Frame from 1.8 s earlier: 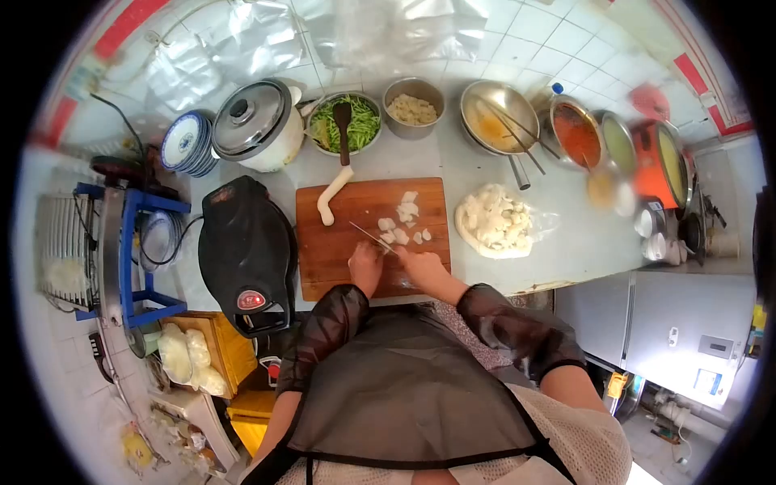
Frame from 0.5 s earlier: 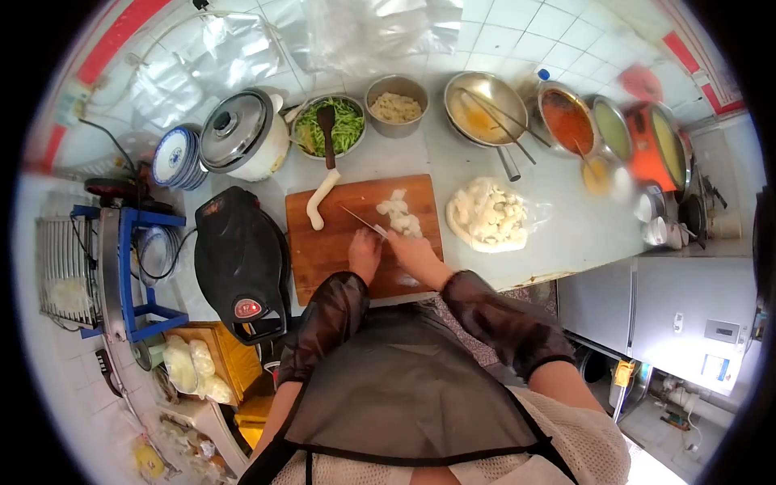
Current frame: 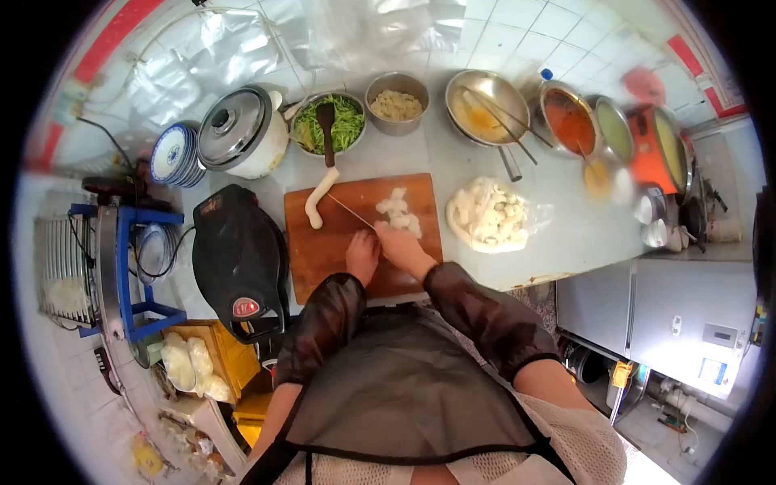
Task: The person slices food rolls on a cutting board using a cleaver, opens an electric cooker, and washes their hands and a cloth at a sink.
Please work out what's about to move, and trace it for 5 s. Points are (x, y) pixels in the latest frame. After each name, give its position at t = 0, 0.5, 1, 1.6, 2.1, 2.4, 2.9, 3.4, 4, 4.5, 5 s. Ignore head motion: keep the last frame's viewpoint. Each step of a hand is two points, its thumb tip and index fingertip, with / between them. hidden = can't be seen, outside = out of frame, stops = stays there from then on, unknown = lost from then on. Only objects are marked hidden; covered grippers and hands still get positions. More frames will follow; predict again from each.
steel cleaver with red handle: (359, 217) (356, 214) (364, 219) (355, 226) (352, 222) (348, 225) (344, 229) (353, 230) (350, 238) (342, 231) (344, 234)
short white food roll: (376, 237) (375, 238) (374, 239) (369, 235) hidden hidden hidden (363, 247) hidden hidden hidden
left hand: (377, 241)/(376, 238) (374, 247)/(373, 243) (373, 246)/(372, 241) (371, 246)/(371, 242) (369, 249)/(369, 246) (368, 250)/(367, 247) (364, 253)/(364, 248) (360, 252)/(360, 250) (359, 253)/(358, 251) stops
right hand: (382, 242)/(377, 227) (378, 235)/(373, 224) (393, 245)/(384, 231) (383, 249)/(375, 234) (378, 243)/(371, 228) (378, 252)/(370, 235) (372, 250)/(362, 233) (382, 254)/(374, 239) (381, 263)/(374, 249) (367, 254)/(361, 241) (371, 256)/(365, 244)

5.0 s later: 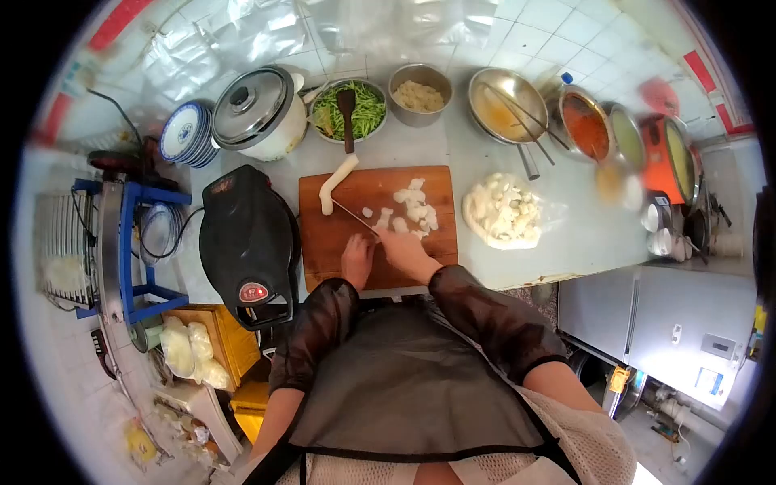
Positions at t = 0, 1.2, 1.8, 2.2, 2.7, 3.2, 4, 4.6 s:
steel cleaver with red handle: (361, 221) (353, 226) (382, 239) (447, 236) (542, 265) (543, 242) (462, 238) (538, 252)
bunch of white roll slices: (412, 210) (412, 210) (412, 210) (416, 206) (526, 229) (502, 210) stops
left hand: (371, 246)/(370, 243) (365, 250)/(364, 248) (366, 249)/(362, 243) (425, 224)/(410, 198) (541, 243)/(544, 219) (504, 199)/(502, 183) (397, 214)/(388, 196) (530, 227)/(534, 206)
right hand: (387, 245)/(382, 232) (375, 251)/(374, 239) (401, 255)/(399, 240) (444, 261)/(444, 257) (523, 292)/(522, 280) (536, 250)/(533, 247) (461, 259)/(460, 251) (527, 270)/(531, 269)

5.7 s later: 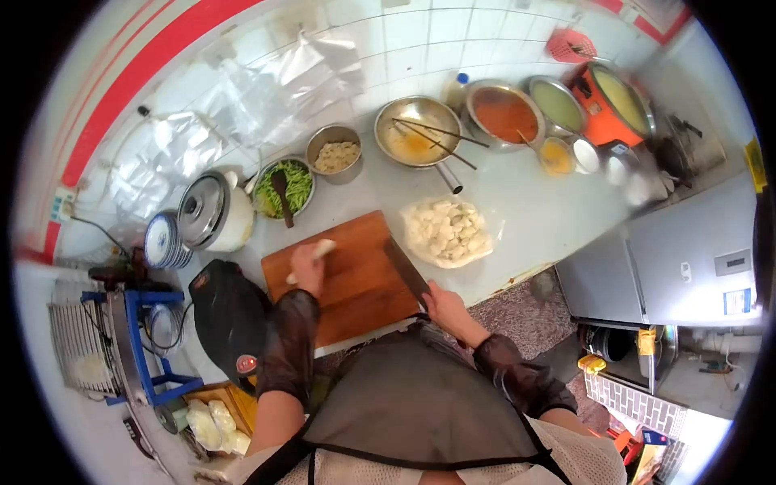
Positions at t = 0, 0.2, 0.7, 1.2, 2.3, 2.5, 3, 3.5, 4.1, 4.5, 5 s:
steel cleaver with red handle: (409, 274) (377, 261) (346, 255) (322, 268) (339, 265) (339, 265) (339, 265) (339, 265) (372, 253) (358, 265) (348, 260)
long bent white food roll: (310, 258) (340, 277) (333, 287) stops
black electric cooker lid: (232, 323) (232, 323) (232, 323) (237, 324) (181, 306) (182, 313) (187, 321) (235, 323) stops
dark wooden spatula: (284, 195) (284, 195) (284, 195) (284, 195) (249, 331) (265, 314) (275, 297) (291, 207) stops
left hand: (320, 257)/(318, 245) (354, 274)/(351, 267) (323, 303)/(318, 296) (274, 392)/(266, 383) (153, 355)/(145, 349) (152, 359)/(144, 352) (170, 372)/(161, 365) (273, 391)/(264, 385) (361, 274)/(360, 270) stops
right hand: (427, 297)/(430, 290) (397, 288)/(398, 278) (380, 271)/(360, 255) (313, 250)/(312, 232) (262, 335)/(263, 344) (273, 318)/(276, 327) (285, 306)/(289, 315) (335, 244)/(331, 229) (393, 276)/(398, 271) (389, 281)/(390, 277) (377, 273)/(378, 269)

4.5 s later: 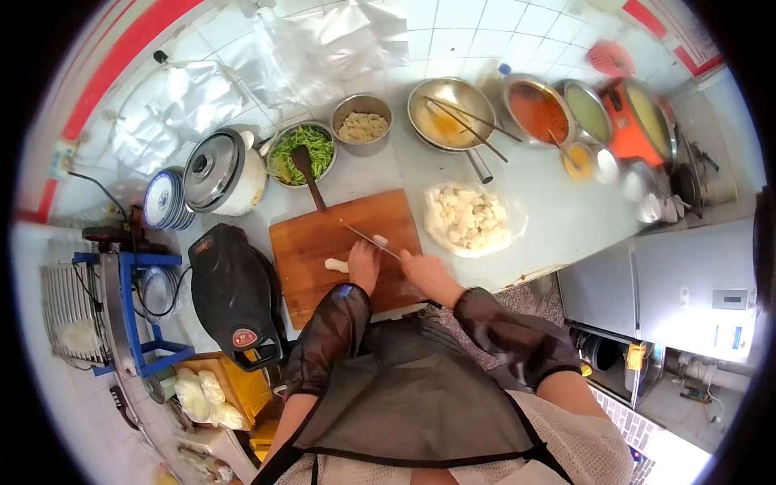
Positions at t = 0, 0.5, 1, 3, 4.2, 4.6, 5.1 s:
steel cleaver with red handle: (377, 244) (367, 238) (353, 231) (365, 247) hidden hidden hidden
left hand: (376, 249)/(377, 242) (376, 249)/(375, 247) (376, 254)/(375, 252) (361, 267)/(356, 263) (647, 375)/(648, 372) (665, 368)/(662, 370) (655, 336)/(650, 341)
right hand: (408, 264)/(410, 261) (396, 254)/(397, 250) (384, 250)/(384, 245) (388, 271)/(393, 271) (614, 397)/(613, 396) (637, 396)/(636, 394) (648, 340)/(647, 336)

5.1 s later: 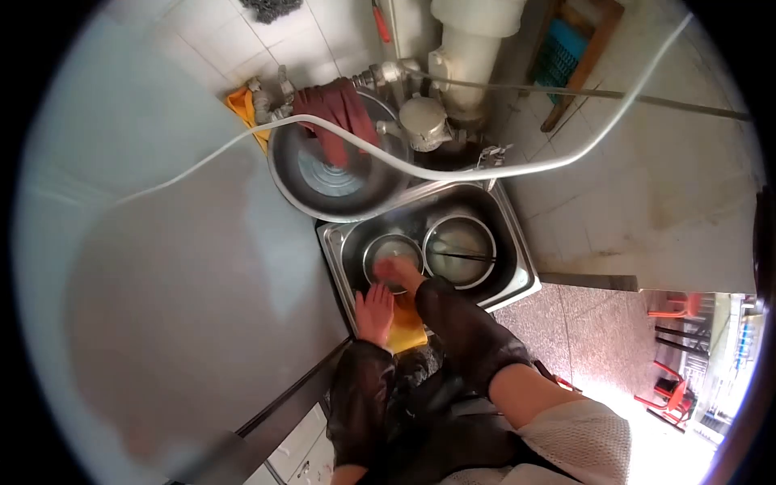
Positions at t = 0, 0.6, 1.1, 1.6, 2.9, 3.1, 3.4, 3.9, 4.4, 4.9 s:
maroon cloth: (336, 116) (336, 116) (329, 120) (339, 186) (574, 453) (571, 465) outside (469, 478) (420, 340) (388, 303)
left hand: (354, 295)/(374, 284) (369, 254)/(399, 234) (366, 302)/(346, 289) (339, 248)/(378, 209) (630, 453)/(640, 430) (628, 451)/(637, 429) (628, 438)/(635, 414) outside/(572, 443) (389, 380)/(409, 343) (323, 291)/(320, 268)
right hand: (383, 258)/(376, 259) (379, 284)/(370, 270) (322, 105)/(356, 103) (372, 252)/(366, 226) outside outside/(497, 461) outside outside (503, 321)/(502, 305) (411, 259)/(420, 256)

